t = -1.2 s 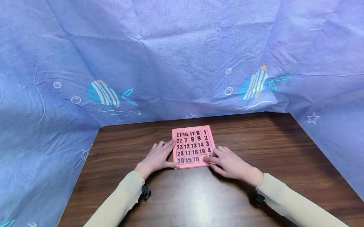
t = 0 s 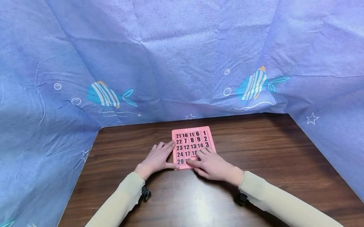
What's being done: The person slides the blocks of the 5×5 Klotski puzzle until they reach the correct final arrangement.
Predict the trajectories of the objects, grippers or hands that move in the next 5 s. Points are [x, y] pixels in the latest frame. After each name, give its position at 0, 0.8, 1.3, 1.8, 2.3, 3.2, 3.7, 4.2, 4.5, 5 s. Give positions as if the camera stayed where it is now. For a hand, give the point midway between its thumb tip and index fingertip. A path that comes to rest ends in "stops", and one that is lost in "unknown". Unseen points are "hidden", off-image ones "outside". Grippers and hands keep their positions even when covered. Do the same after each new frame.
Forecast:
pink tile number 20: [180, 161] [180, 161] [180, 161] [188, 160] hidden hidden hidden hidden [188, 161] [188, 161]
right hand: [190, 167] [194, 167] [180, 169] [187, 167] [181, 163] [180, 153] [181, 153] [181, 161] [182, 152] [180, 147]

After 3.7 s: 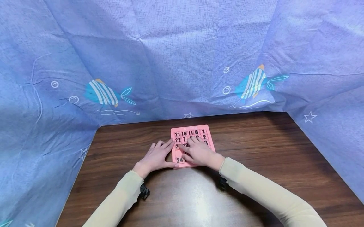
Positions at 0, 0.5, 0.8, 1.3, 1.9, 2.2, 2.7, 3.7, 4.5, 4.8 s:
right hand: [180, 152] [180, 159] [181, 151] [179, 146] [181, 147] [181, 150] [178, 137] [184, 138] [181, 140] [190, 139]

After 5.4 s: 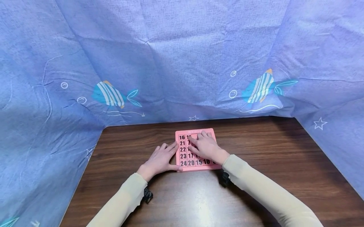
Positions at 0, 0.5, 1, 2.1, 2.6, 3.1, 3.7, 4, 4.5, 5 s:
pink tile number 3: hidden hidden hidden hidden hidden hidden [211, 148] [211, 146] [209, 141] [209, 141]
right hand: [188, 143] [201, 141] [196, 142] [204, 141] [209, 145] [208, 143] [212, 150] [212, 150] [211, 148] [214, 158]

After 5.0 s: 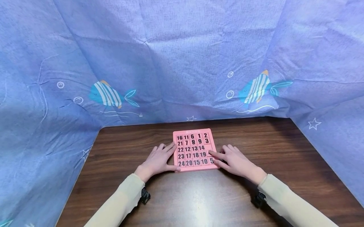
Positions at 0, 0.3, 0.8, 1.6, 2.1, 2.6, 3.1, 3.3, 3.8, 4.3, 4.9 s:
pink tile number 5: [212, 161] [212, 161] [212, 161] [211, 160] [210, 154] stops
right hand: [212, 158] [210, 153] [216, 166] [214, 169] [212, 161] [211, 166] [202, 167] [198, 169] [202, 166] [195, 170] [188, 169]

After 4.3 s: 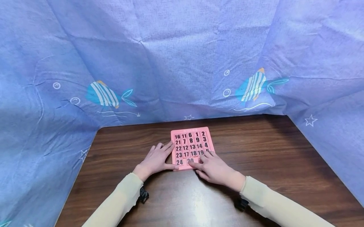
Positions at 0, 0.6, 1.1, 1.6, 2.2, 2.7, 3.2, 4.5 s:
pink tile number 24: [179, 163] [180, 162] [187, 161] stops
right hand: [193, 168] [185, 167] [188, 167] [188, 163] [182, 161] [182, 169] [180, 151] [178, 146]

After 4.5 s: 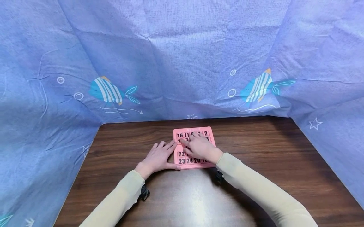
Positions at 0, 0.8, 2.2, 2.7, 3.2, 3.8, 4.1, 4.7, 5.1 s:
right hand: [181, 145] [181, 144] [183, 142] [179, 142] [193, 140] [185, 141] [194, 140] [192, 141] [190, 140]

